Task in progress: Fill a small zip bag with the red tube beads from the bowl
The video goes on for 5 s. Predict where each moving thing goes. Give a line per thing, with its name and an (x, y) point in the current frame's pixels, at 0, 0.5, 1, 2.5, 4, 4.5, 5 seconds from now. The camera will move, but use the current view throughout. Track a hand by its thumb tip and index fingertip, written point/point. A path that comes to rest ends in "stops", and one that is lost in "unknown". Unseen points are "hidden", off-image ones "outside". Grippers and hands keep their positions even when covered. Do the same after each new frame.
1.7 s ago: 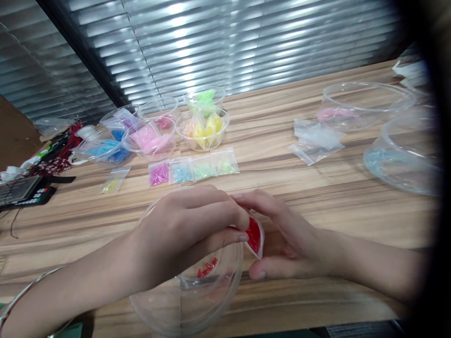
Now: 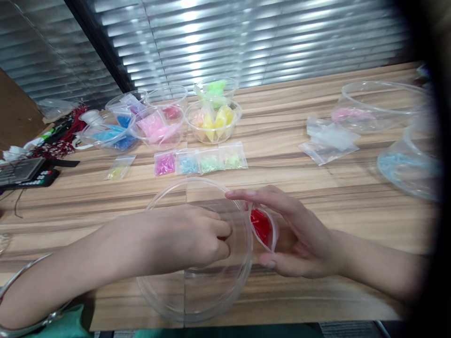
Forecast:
pinch of red tube beads: (223, 238) (220, 237) (216, 236) (234, 227) (233, 213) (237, 202) (238, 207)
left hand: (211, 241)/(216, 263) (203, 231)/(208, 249) (215, 240)/(211, 251) (220, 229)/(236, 237) (224, 208)/(230, 217) (225, 205)/(240, 204) (225, 206)/(238, 209)
right hand: (258, 267)/(247, 197) (258, 266)/(249, 196) (259, 268)/(249, 196) (259, 268)/(248, 196) (258, 268)/(238, 211) (258, 268)/(240, 204) (259, 267)/(238, 208)

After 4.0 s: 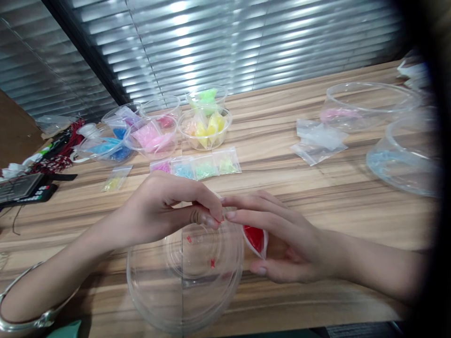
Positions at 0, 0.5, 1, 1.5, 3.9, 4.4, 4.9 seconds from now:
small zip bag of red beads: (255, 239) (255, 237) (255, 238) (256, 233) (250, 238) (249, 225) (187, 163)
pinch of red tube beads: (219, 221) (223, 210) (224, 214) hidden hidden hidden hidden
left hand: (214, 215)/(219, 224) (215, 213)/(228, 210) (215, 213)/(227, 216) (222, 220)/(235, 221) unknown
right hand: (251, 274)/(227, 217) (251, 274)/(227, 211) (252, 273)/(227, 215) (255, 282)/(243, 195) (257, 281)/(233, 207) (250, 253)/(235, 196) (188, 206)/(177, 64)

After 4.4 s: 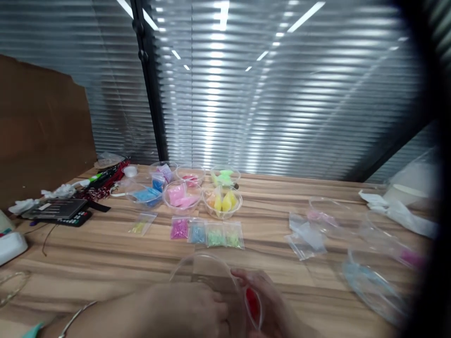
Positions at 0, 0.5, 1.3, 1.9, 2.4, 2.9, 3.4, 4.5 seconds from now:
small zip bag of red beads: (253, 306) (233, 256) (213, 234) (199, 250) (184, 290) (187, 297) (190, 303) (202, 274)
left hand: (228, 331)/outside (216, 245)/(217, 250) (202, 240)/(213, 229) (189, 240)/(191, 238) (184, 284)/(185, 294) unknown
right hand: (251, 336)/(245, 275) (221, 278)/(239, 215) (206, 250)/(221, 192) (217, 247)/(215, 229) unknown

